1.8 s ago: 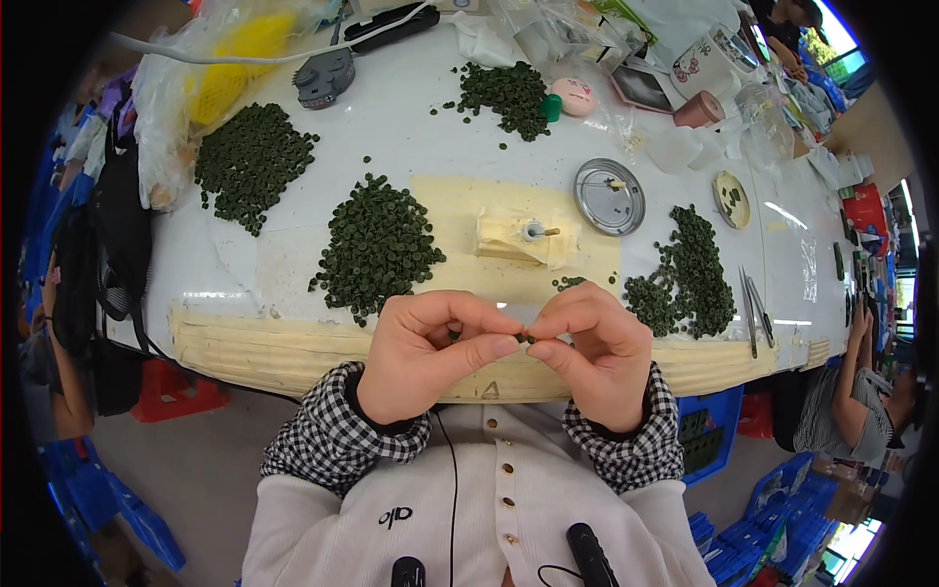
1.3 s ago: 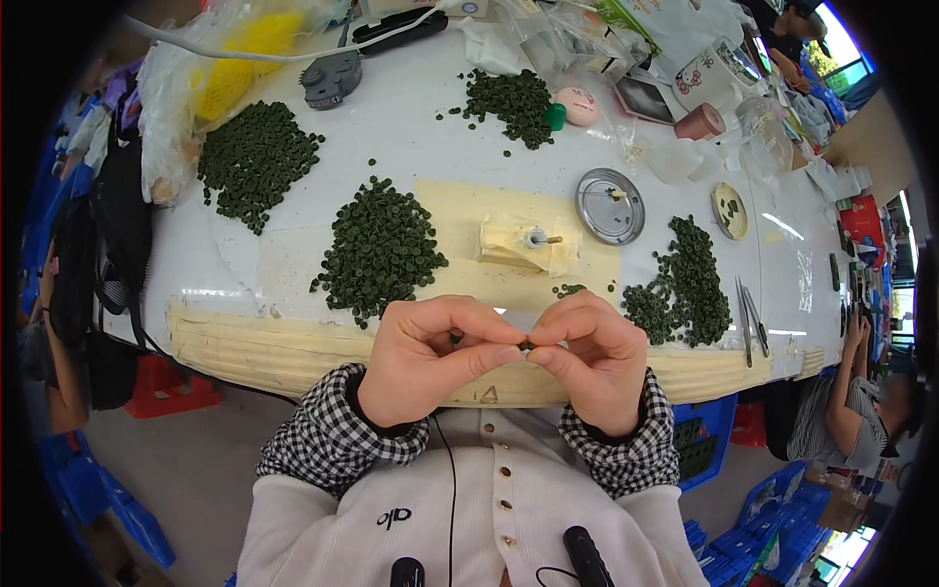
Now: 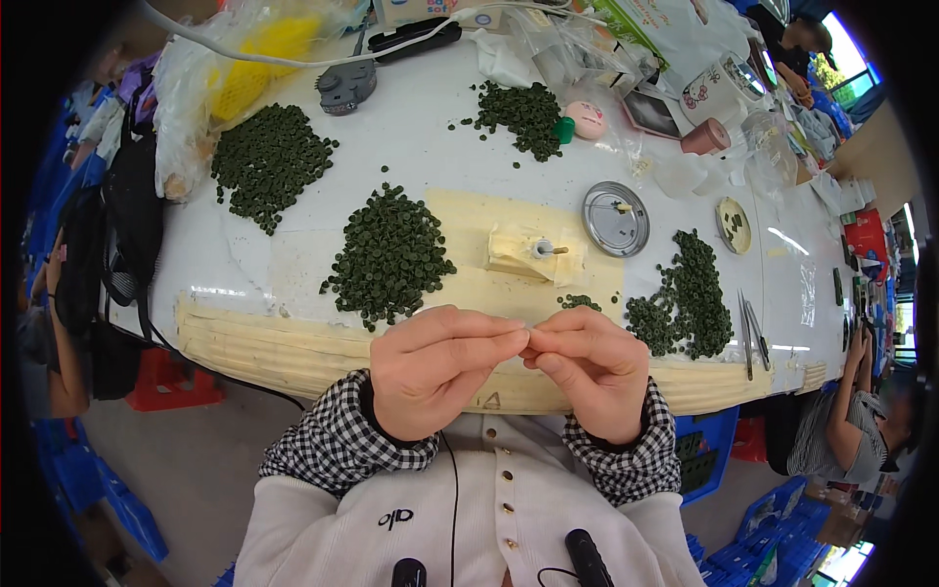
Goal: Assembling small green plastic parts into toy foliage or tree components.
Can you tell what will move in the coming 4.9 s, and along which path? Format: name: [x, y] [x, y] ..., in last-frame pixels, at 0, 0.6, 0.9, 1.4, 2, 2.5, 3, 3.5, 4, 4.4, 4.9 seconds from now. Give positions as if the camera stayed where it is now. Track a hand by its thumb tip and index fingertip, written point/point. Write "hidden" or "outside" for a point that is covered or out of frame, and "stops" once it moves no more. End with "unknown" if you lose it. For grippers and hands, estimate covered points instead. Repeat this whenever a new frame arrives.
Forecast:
needle glue applicator with tan handle: [555, 251] [555, 251] [555, 251] [555, 251] [555, 251] [588, 254] [548, 311] [550, 308] [564, 242] [551, 246] [555, 249]
small green plastic wheel part: hidden [514, 326] [514, 327] [515, 332] [499, 306] [501, 306] [513, 319] [513, 319] [509, 316] [505, 311] [498, 304]
small green plastic disc: hidden [520, 326] [519, 327] [520, 332] [505, 306] [507, 306] [518, 319] [518, 319] [514, 316] [509, 311] [503, 304]
left hand: [498, 340]/[518, 331] [499, 337]/[505, 319] [498, 339]/[507, 319] [498, 339]/[511, 320] [486, 319]/[490, 301] [489, 319]/[494, 301] [494, 333]/[502, 315] [493, 332]/[500, 315] [493, 327]/[501, 308] [490, 321]/[496, 302] [485, 317]/[490, 296]
right hand: [531, 365]/[525, 333] [532, 358]/[525, 327] [531, 357]/[524, 326] [529, 360]/[522, 329] [595, 274]/[604, 250] [598, 267]/[609, 253] [551, 302]/[554, 291] [558, 295]/[567, 281] [577, 244]/[588, 235] [564, 252]/[571, 235] [523, 339]/[514, 304]

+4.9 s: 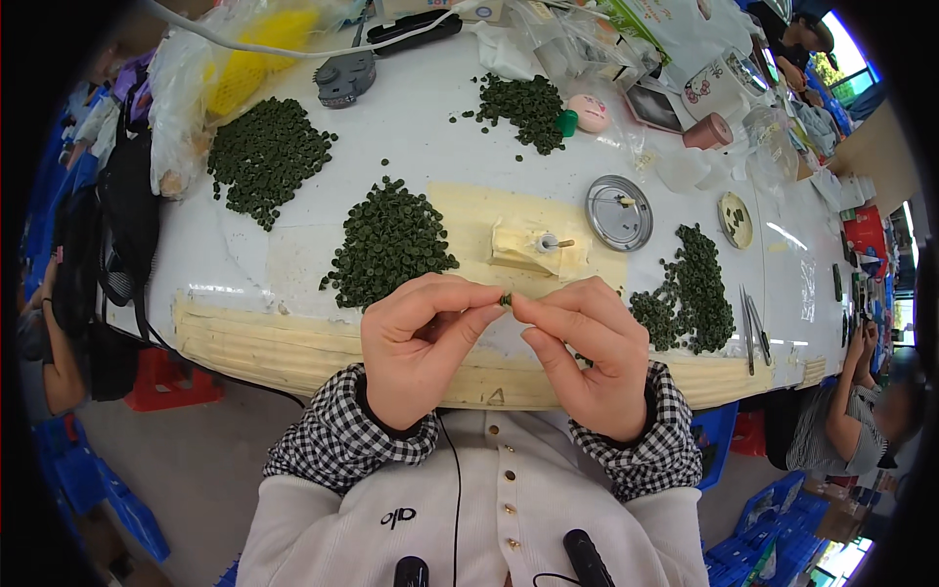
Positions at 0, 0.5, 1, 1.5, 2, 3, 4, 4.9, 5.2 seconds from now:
small green plastic wheel part: [503, 299] [505, 317] [491, 321] [491, 321] [491, 321] [491, 321] hidden hidden hidden
small green plastic disc: [508, 299] [508, 317] [491, 320] [491, 320] [491, 320] [491, 320] hidden hidden hidden
left hand: [490, 312]/[494, 291] [487, 333]/[489, 318] [430, 302]/[430, 258] [394, 271]/[421, 251] [393, 271]/[422, 257] [460, 304]/[486, 306] [472, 299]/[493, 308] [506, 322]/[526, 309] [512, 326]/[529, 310]
right hand: [528, 334]/[519, 299] [568, 321]/[568, 299] [637, 296]/[643, 290] [665, 296]/[672, 291] [667, 315]/[664, 288] [670, 300]/[648, 273] [670, 287]/[674, 275] [557, 342]/[550, 317] [561, 346]/[553, 317]

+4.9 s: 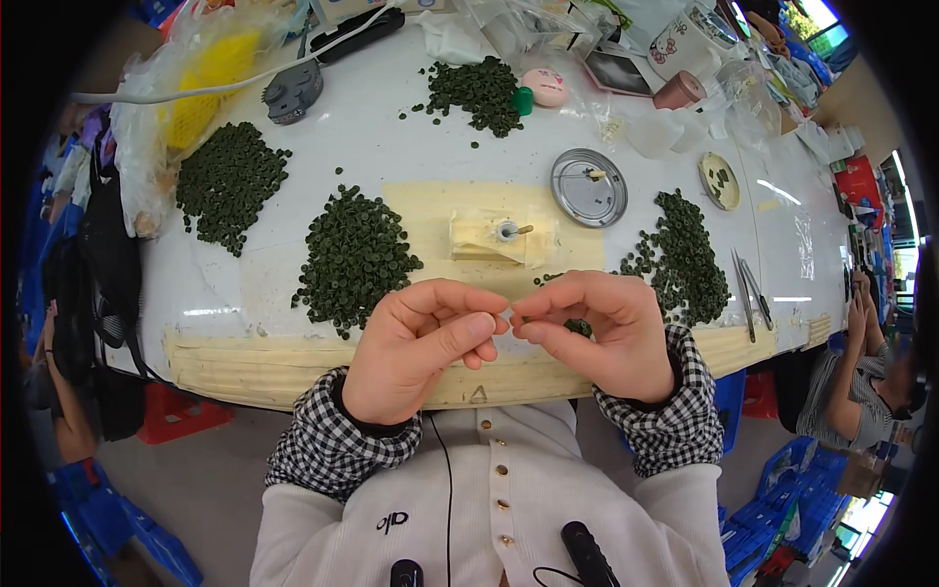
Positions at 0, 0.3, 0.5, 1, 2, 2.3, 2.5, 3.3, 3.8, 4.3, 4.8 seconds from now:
small green plastic wheel part: hidden [491, 314] [493, 321] [501, 326] [505, 336] [483, 303] [489, 306] [492, 312] [491, 315] stops
small green plastic disc: hidden [525, 324] [534, 318] [520, 329] [511, 338] [487, 303] [495, 305] [497, 312] [497, 314] stops
left hand: [474, 319]/[494, 303] [480, 323]/[497, 305] [474, 325]/[494, 304] [483, 336]/[491, 314] [487, 342]/[488, 326] [471, 324]/[469, 302] [476, 326]/[477, 303] stops
right hand: [532, 334]/[521, 308] [536, 338]/[524, 309] [537, 334]/[529, 305] [526, 341]/[519, 315] [526, 344]/[507, 324] [525, 330]/[502, 299] [519, 334]/[496, 303] [523, 336]/[496, 308] stops

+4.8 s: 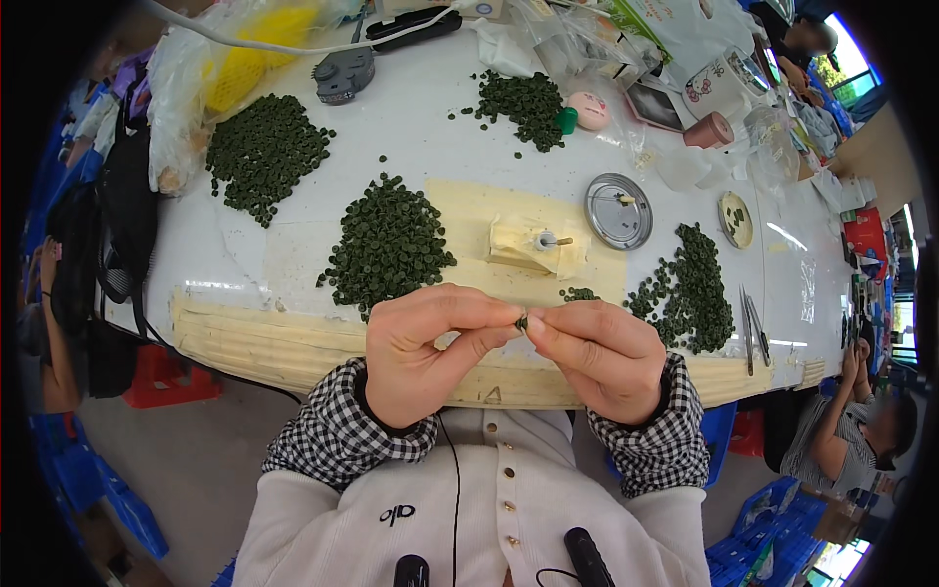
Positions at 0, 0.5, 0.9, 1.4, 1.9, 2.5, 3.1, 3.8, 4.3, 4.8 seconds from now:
needle glue applicator with tan handle: [560, 242] [560, 242] [578, 283] [555, 314] [556, 311] [553, 314] [571, 229] [543, 237] stops
small green plastic wheel part: [519, 323] [511, 313] [514, 312] [516, 315] [516, 313] [518, 314] [512, 311] [504, 305] [508, 310] [513, 305]
small green plastic disc: [524, 323] [516, 313] [518, 313] [521, 315] [521, 313] [523, 314] [516, 312] [509, 305] [513, 310] [517, 304]
left hand: [504, 332]/[513, 310] [497, 326]/[503, 303] [492, 324]/[502, 306] [499, 327]/[505, 306] [500, 326]/[505, 305] [500, 326]/[505, 305] [494, 323]/[499, 301] [487, 316]/[496, 295] [493, 323]/[502, 300] [496, 322]/[505, 294]
right hand: [549, 351]/[531, 316] [578, 255]/[582, 227] [594, 279]/[607, 261] [556, 311]/[563, 294] [565, 305]/[568, 294] [551, 320]/[561, 296] [587, 231]/[596, 220] [531, 351]/[517, 298] [534, 348]/[516, 303] [532, 343]/[521, 297]

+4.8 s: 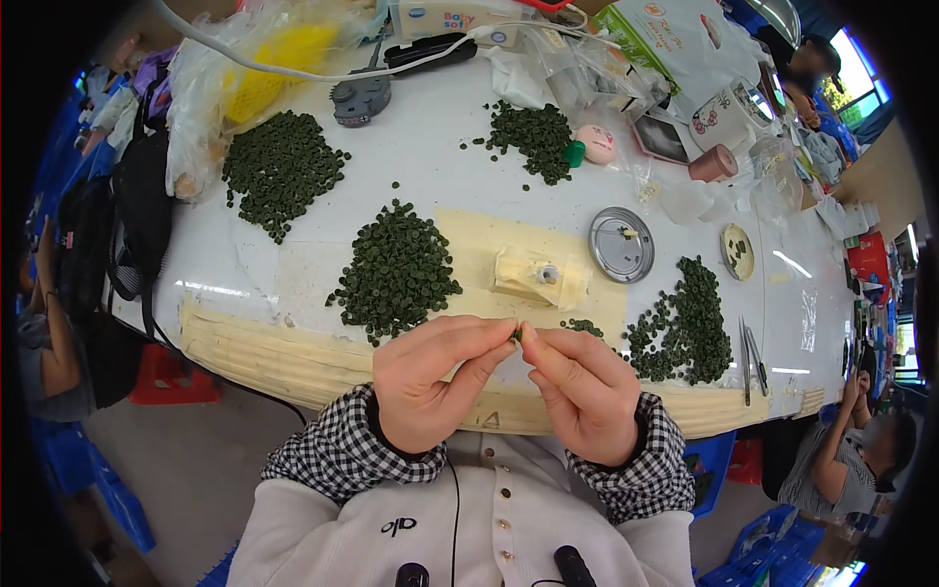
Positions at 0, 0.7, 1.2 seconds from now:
small green plastic wheel part: [515, 335] [504, 335] [470, 353]
small green plastic disc: [519, 335] [508, 335] [470, 351]
left hand: [498, 350]/[508, 324] [491, 350]/[492, 327] [436, 383]/[450, 369]
right hand: [532, 371]/[523, 328] [539, 365]/[532, 324] [574, 345]/[574, 315]

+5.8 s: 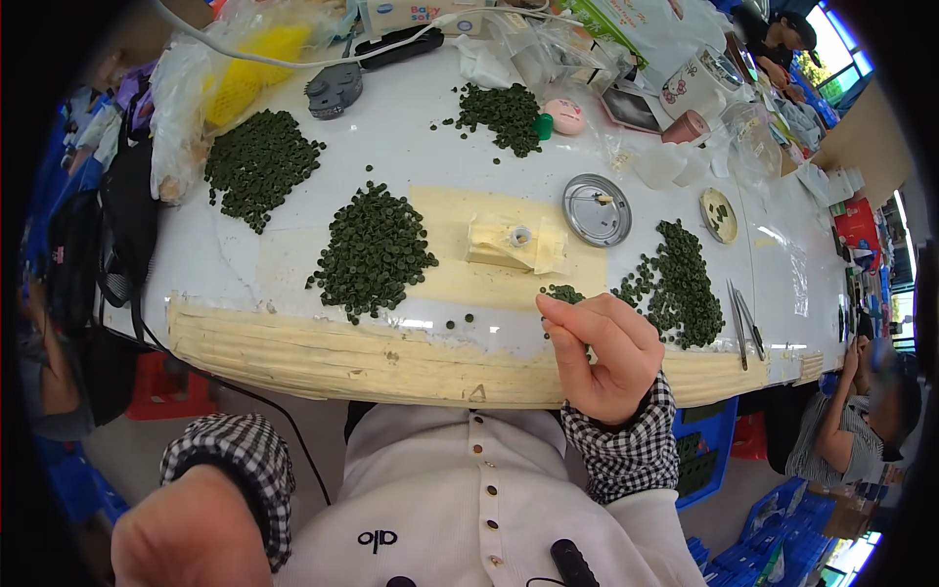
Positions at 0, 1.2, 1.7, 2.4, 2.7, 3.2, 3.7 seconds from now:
small green plastic wheel part: hidden hidden hidden [485, 309] [496, 314] [508, 319] [507, 321]
small green plastic disc: hidden hidden hidden [536, 312] [535, 312] [520, 317] [513, 320]
left hand: outside [385, 290]/[380, 274] [395, 281]/[411, 263] [472, 319]/[488, 292] [479, 332]/[493, 302] [488, 341]/[495, 310] [488, 342]/[496, 315]
right hand: [547, 325]/[544, 297] [613, 325]/[616, 314] [615, 316]/[621, 308] [539, 323]/[535, 297] [539, 323]/[530, 298] [526, 322]/[515, 301] [519, 329]/[513, 304]

